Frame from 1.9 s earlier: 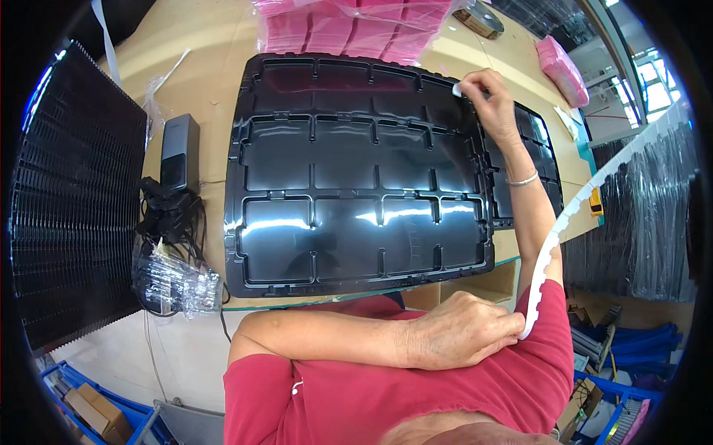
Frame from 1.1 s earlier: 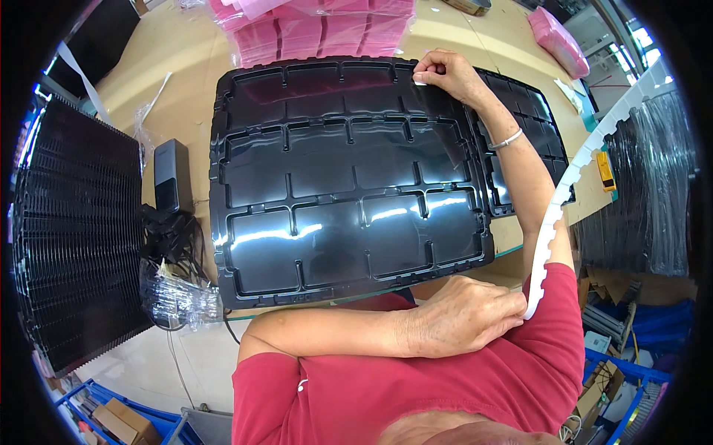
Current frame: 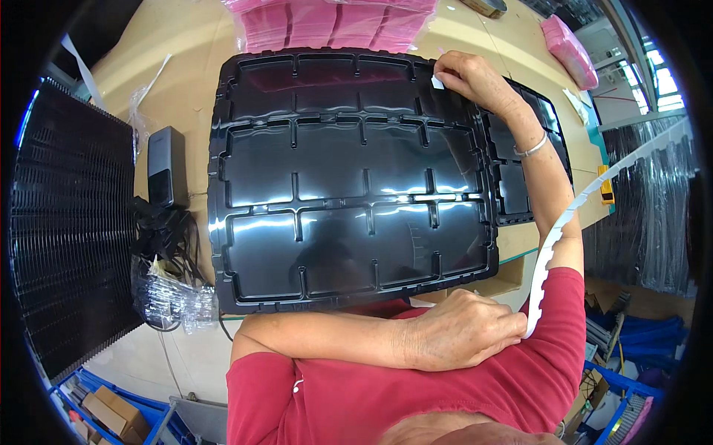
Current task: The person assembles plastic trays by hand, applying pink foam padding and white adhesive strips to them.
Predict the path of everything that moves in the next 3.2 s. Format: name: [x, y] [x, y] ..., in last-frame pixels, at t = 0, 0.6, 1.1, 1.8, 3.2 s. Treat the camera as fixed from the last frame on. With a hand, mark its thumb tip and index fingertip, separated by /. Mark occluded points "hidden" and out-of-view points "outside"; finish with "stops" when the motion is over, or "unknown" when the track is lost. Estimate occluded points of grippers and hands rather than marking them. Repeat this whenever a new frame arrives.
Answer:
long white adhesive strip: [585, 195] [583, 197] [539, 211] [558, 223] [674, 283]
small white adhesive tab: [437, 82] [502, 94] hidden hidden hidden
left hand: [513, 341]/[509, 331] [509, 331]/[507, 322] [512, 281]/[506, 278] [506, 279]/[499, 280] [510, 316]/[508, 303]
right hand: [440, 73]/[442, 73] [508, 90]/[509, 87] [528, 262]/[526, 253] [522, 263]/[526, 264] [270, 64]/[277, 55]

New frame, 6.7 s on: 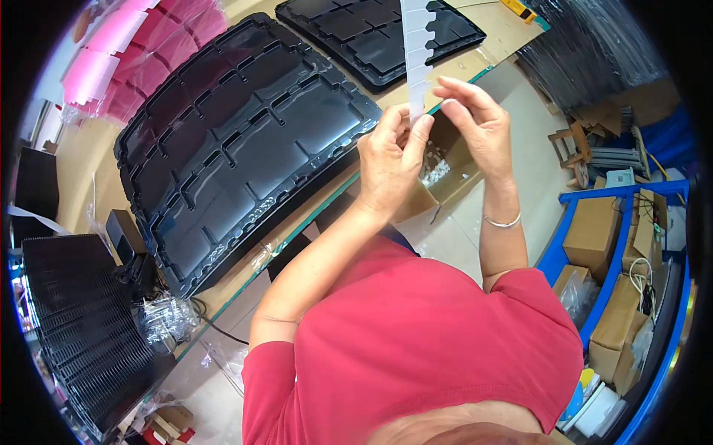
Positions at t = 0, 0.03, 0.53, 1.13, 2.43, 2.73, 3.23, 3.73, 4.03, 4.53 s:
long white adhesive strip: [416, 47] [416, 47] [445, 39] outside outside outside [527, 12] [514, 11] stops
small white adhesive tab: hidden hidden [426, 115] [343, 98] [333, 110] [332, 108] [336, 112] [338, 100] [334, 116] [334, 112]
left hand: [427, 118]/[421, 111] [429, 117]/[422, 110] [421, 107]/[412, 108] [487, 113]/[481, 110] [471, 110]/[469, 101] [469, 111]/[469, 100] [475, 120]/[475, 114] [481, 118]/[473, 96] [477, 120]/[473, 111] [467, 116]/[467, 110]
right hand: [453, 102]/[451, 84] [443, 99]/[441, 81] [433, 119]/[439, 117] [348, 81]/[352, 76] [341, 118]/[328, 102] [338, 116]/[330, 103] [328, 105]/[328, 100] [345, 84]/[344, 79] [330, 102]/[334, 96] [335, 110]/[330, 99]

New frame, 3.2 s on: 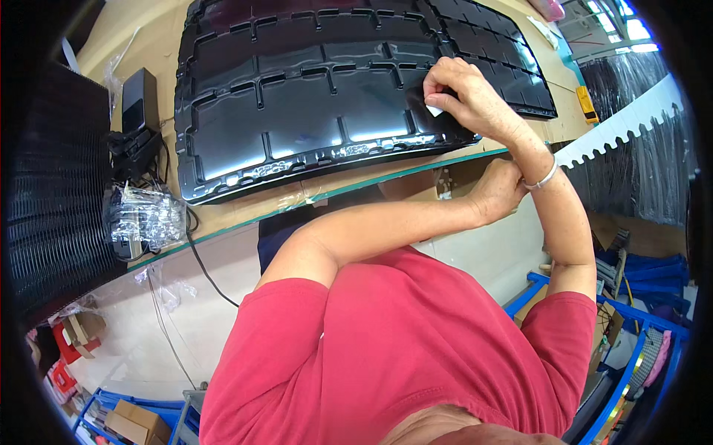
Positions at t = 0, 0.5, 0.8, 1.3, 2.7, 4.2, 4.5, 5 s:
long white adhesive strip: [609, 130] [602, 124] [601, 127] [602, 126] [604, 99] [606, 121] [598, 152] [584, 156]
small white adhesive tab: [435, 109] [458, 103] [437, 111] [432, 108] [478, 112] hidden hidden hidden
left hand: [529, 179]/[530, 175] [534, 181]/[537, 162] [530, 180]/[530, 172] [524, 173]/[525, 168] [524, 159]/[523, 152] [524, 165]/[524, 160] [532, 184]/[530, 169] [537, 195]/[535, 187]
right hand: [431, 98]/[435, 95] [471, 95]/[475, 92] [441, 99]/[447, 96] [435, 106]/[436, 95] [494, 109]/[500, 102] [555, 173]/[556, 172] [561, 186]/[560, 182] [538, 201]/[546, 208]

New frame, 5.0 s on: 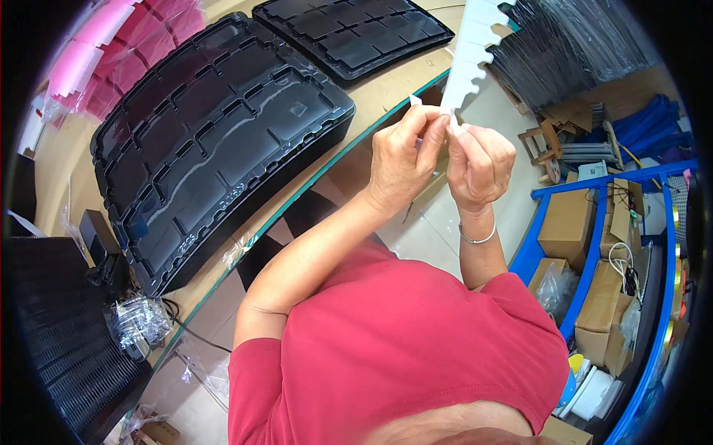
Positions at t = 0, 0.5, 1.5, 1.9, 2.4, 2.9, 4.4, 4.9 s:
long white adhesive strip: [470, 50] [485, 4] outside outside [529, 6] [539, 19] outside outside
small white adhesive tab: [455, 125] [234, 174] [172, 230] [177, 233] [174, 233] [168, 235] hidden hidden
left hand: [446, 122]/[440, 116] [433, 111]/[421, 106] [387, 98]/[409, 91] [378, 104]/[397, 91] [408, 106]/[425, 97] [430, 118]/[444, 112] [112, 85]/[89, 68] [91, 87]/[80, 74]
right hand: [451, 127]/[460, 130] [247, 160]/[247, 152] [169, 228]/[163, 217] [170, 233]/[166, 221] [162, 225]/[164, 215] [164, 225]/[157, 223] outside outside

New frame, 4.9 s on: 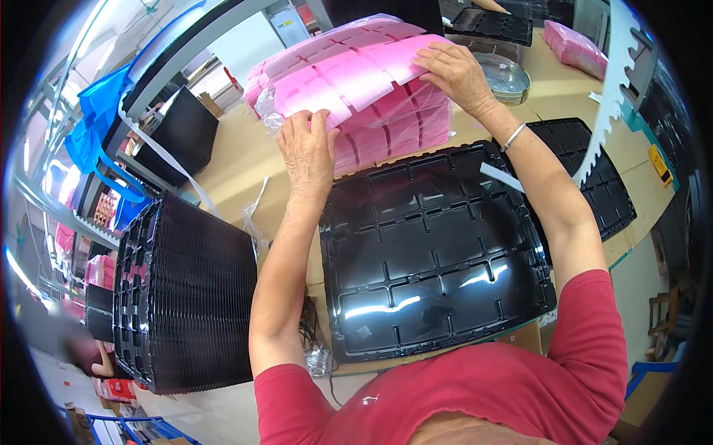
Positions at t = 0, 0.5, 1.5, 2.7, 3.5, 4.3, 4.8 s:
pink slotted foam sheet: [351, 65] [343, 66] [421, 88] [411, 250] [412, 253] [428, 242] [428, 246]
left hand: [334, 133]/[325, 113] [299, 97]/[293, 95] [388, 137]/[378, 97] [370, 311]/[382, 289] [357, 336]/[369, 305] [423, 359]/[411, 307] [381, 366]/[348, 324]
right hand: [424, 74]/[417, 56] [417, 65]/[417, 53] [509, 129]/[504, 122] [503, 294]/[501, 292] [490, 323]/[505, 303] [499, 326]/[501, 287] [525, 318]/[530, 287]

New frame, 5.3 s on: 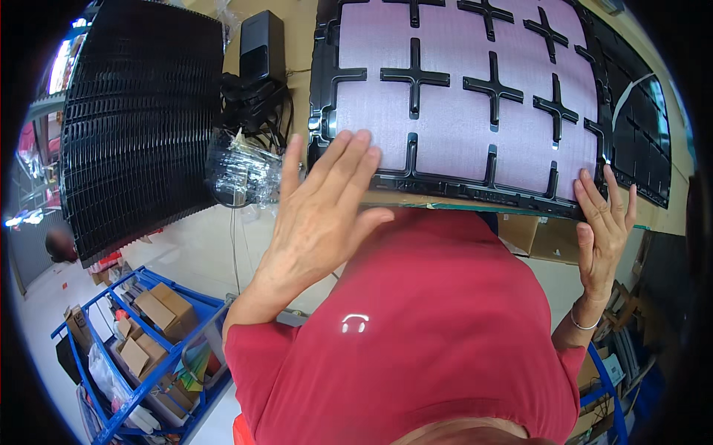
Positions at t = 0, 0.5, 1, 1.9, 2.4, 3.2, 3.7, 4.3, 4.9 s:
black plastic tray: [457, 61] [457, 61] [457, 61] [457, 61] [457, 61] [457, 61] [457, 61] [501, 53] hidden
pink slotted foam sheet: [457, 61] [478, 61] [478, 61] [478, 61] [478, 61] [478, 61] [478, 61] [500, 53] hidden
left hand: [383, 215]/[371, 152] [417, 210]/[414, 125] [424, 122]/[391, 29] [424, 11]/outside [422, 4]/outside outside outside outside outside
right hand: [576, 218]/[577, 181] [530, 206]/[546, 147] [541, 134]/[560, 77] [541, 37]/[561, 12] [545, 37]/[568, 10] [554, 29]/[576, 8] [594, 57]/[609, 50] [630, 93]/[606, 81] unknown

